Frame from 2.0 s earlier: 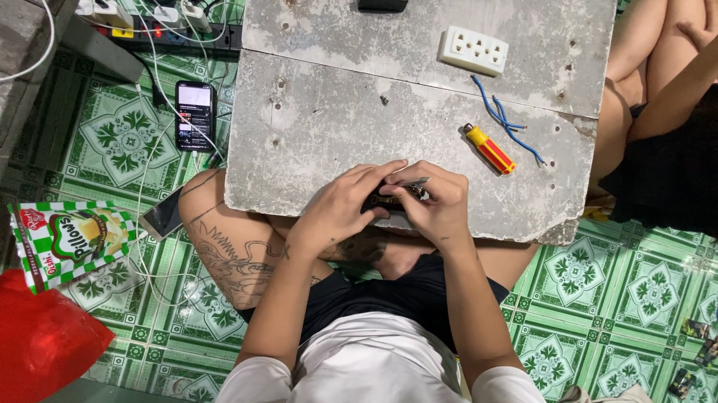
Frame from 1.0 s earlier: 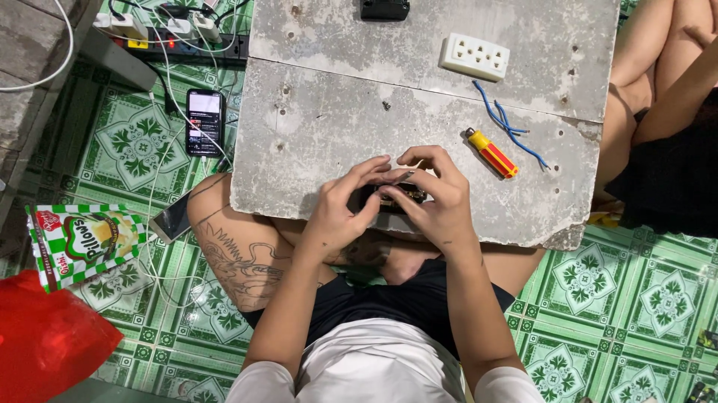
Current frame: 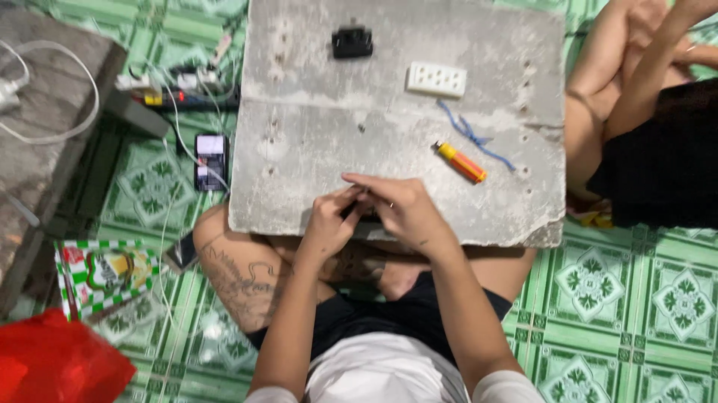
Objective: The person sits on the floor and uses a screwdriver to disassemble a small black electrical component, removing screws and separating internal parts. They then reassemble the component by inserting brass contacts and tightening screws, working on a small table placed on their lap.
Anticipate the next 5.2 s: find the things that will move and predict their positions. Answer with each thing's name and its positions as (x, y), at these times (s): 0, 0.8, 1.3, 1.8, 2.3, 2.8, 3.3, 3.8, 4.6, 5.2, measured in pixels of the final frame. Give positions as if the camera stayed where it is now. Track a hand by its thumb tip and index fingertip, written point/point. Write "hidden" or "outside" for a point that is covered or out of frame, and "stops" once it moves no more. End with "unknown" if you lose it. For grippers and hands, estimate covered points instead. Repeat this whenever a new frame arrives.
metal screwdriver shaft: (384, 203) (396, 201) (387, 193) (381, 194) (390, 185) (401, 196) (404, 196) (408, 196) (398, 207) (393, 214)
left hand: (365, 200)/(369, 192) (367, 197)/(374, 196) (373, 200)/(373, 199) (370, 202)/(372, 195) (357, 195)/(368, 188) (376, 219)/(383, 201) (385, 226)/(387, 207) (386, 223)/(389, 207) (385, 228)/(389, 210) (381, 230)/(385, 216)
right hand: (368, 195)/(345, 175) (367, 187)/(358, 175) (361, 195)/(364, 179) (361, 197)/(360, 183) (391, 189)/(383, 151) (395, 200)/(387, 179) (394, 199)/(391, 188) (397, 198)/(394, 191) (383, 208)/(390, 204) (384, 215)/(379, 214)

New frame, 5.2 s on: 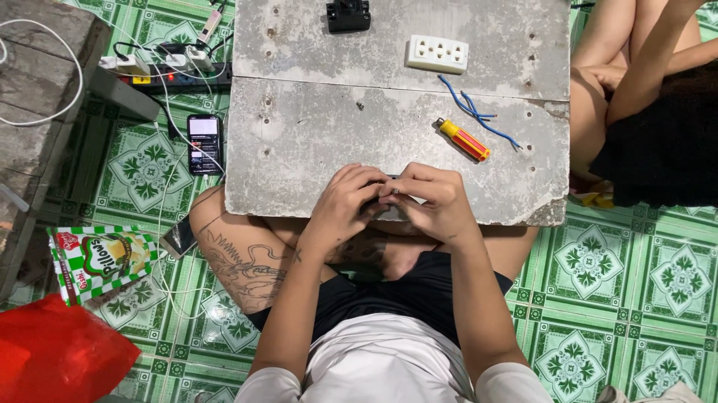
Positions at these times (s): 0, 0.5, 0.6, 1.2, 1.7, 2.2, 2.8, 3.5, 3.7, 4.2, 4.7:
metal screwdriver shaft: (394, 191) (398, 193) (401, 189) (395, 183) (396, 189) (399, 190) (396, 185) (413, 177) (436, 182) (450, 186) (483, 183)
left hand: (381, 209)/(385, 195) (393, 206)/(388, 195) (394, 201)/(391, 195) (392, 191)/(397, 196) (398, 193)/(398, 188) (398, 194)/(393, 188) (405, 201)/(398, 182) (394, 202)/(395, 166) (388, 207)/(393, 160) (362, 199)/(368, 189) (399, 157)/(401, 148)
right hand: (384, 193)/(379, 192) (383, 197)/(383, 192) (387, 194)/(387, 184) (387, 185)/(396, 188) (392, 189)/(389, 190) (387, 194)/(390, 185) (392, 188)/(392, 183) (414, 185)/(400, 159) (427, 185)/(424, 166) (449, 183)/(453, 176) (495, 179)/(502, 182)

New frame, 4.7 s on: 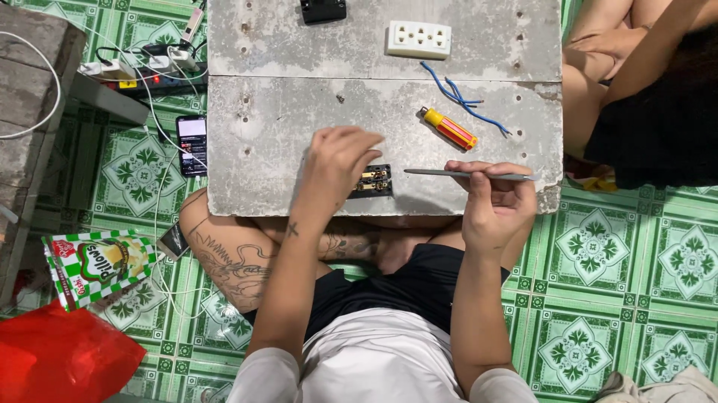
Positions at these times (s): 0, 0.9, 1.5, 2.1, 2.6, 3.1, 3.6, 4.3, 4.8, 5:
metal screwdriver shaft: (467, 175) (396, 204) (418, 206) (409, 205) (431, 199) (428, 201) (467, 184) (425, 150) (419, 142) (418, 141)
brass contact strip: (368, 187) (363, 184) (349, 128) stops
brass contact strip: (366, 175) (366, 175) (364, 172) (362, 173) (365, 172) (364, 163) (359, 151) (354, 147) (353, 134) (365, 127)
left hand: (381, 151)/(383, 141) (345, 188)/(344, 183) (347, 182)/(345, 171) (346, 176)/(344, 173) (364, 179)/(364, 169) (361, 167)/(358, 162) (357, 158)/(356, 150) (334, 155)/(335, 146) (338, 155)/(341, 143) (349, 147)/(356, 130)
right hand: (479, 171)/(486, 173) (389, 198)/(393, 208) (402, 195)/(404, 204) (394, 193)/(393, 204) (427, 190)/(428, 202) (420, 193)/(424, 202) (472, 176)/(476, 185) (435, 156)/(438, 155) (423, 153)/(422, 152) (426, 159)/(425, 156)

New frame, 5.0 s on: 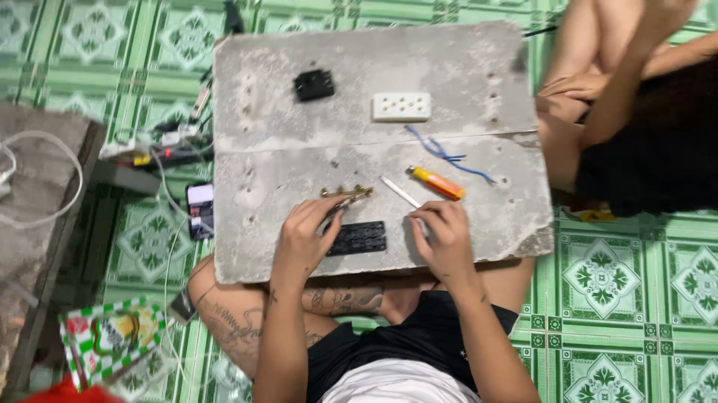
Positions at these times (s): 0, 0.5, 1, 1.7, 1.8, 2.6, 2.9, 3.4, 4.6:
brass contact strip: (343, 193) (343, 193) (343, 193) (343, 193) (340, 193) (316, 211) stops
brass contact strip: (352, 197) (341, 171) (301, 211) (308, 224) (310, 222) (320, 233) (313, 246) (321, 251) (373, 308)
left hand: (340, 215)/(345, 200) (323, 189)/(324, 178) (277, 203)/(283, 194) (292, 211)/(300, 204) (292, 210)/(300, 203) (318, 235)/(323, 226) (304, 247)/(308, 241) (313, 251)/(317, 245) (376, 310)/(367, 305)
right hand: (414, 218)/(412, 216) (420, 226)/(423, 224) (384, 257)/(384, 239) (365, 216)/(362, 201) (356, 205)/(351, 185) (337, 244)/(332, 239) (345, 215)/(341, 210) (361, 181)/(360, 179) outside

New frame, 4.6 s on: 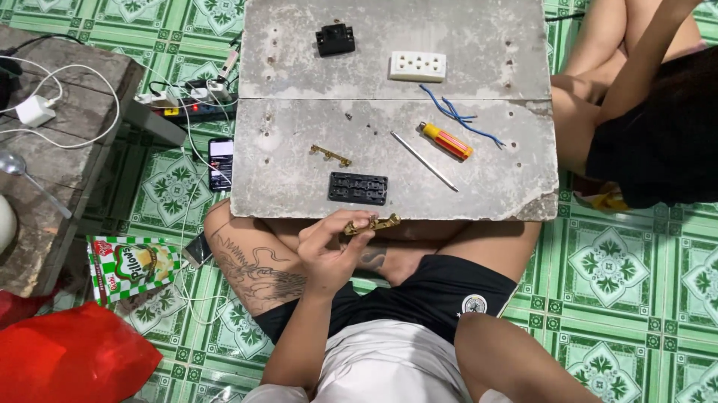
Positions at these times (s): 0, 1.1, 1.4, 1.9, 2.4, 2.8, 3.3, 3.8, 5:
brass contact strip: (372, 225) (354, 241) (355, 239) (359, 242) (352, 246) (351, 252) (350, 253) (347, 245) (360, 232)
left hand: (375, 226)/(367, 222) (357, 245)/(349, 233) (360, 245)/(352, 232) (360, 246)/(355, 235) (367, 251)/(356, 242) (371, 245)/(361, 247) (363, 244)/(356, 250) (354, 237)/(350, 241) (364, 228)/(364, 224)
right hand: (559, 347)/(531, 342) (376, 239)/(369, 233) (366, 234)/(357, 231) (366, 239)/(357, 234) (371, 244)/(365, 244) (367, 248)/(364, 246) (364, 244)/(363, 247) (360, 238)/(359, 240) (369, 224)/(366, 227)

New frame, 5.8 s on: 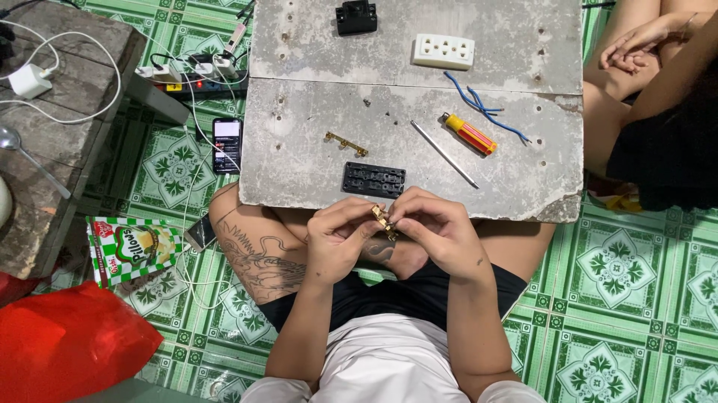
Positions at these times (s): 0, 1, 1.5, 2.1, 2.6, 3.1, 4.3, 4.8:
black rectangular socket base: (374, 180) (374, 180) (374, 180) (376, 176) (399, 170) (418, 152) stops
brass contact strip: (385, 222) (381, 238) (380, 205) (395, 149) (399, 141) (415, 159) (410, 158) (409, 157)
left hand: (383, 219)/(383, 208) (388, 233)/(383, 234) (383, 209)/(372, 195) (369, 193)/(364, 170) (391, 187)/(390, 170) (401, 166)/(400, 144) (396, 173)/(399, 147) (395, 174)/(396, 147)
right hand: (393, 222)/(390, 223) (389, 231)/(389, 231) (398, 214)/(397, 206) (412, 157)/(410, 153) (417, 148)/(414, 135) (431, 165)/(438, 158) (428, 160)/(424, 156) (433, 160)/(426, 156)

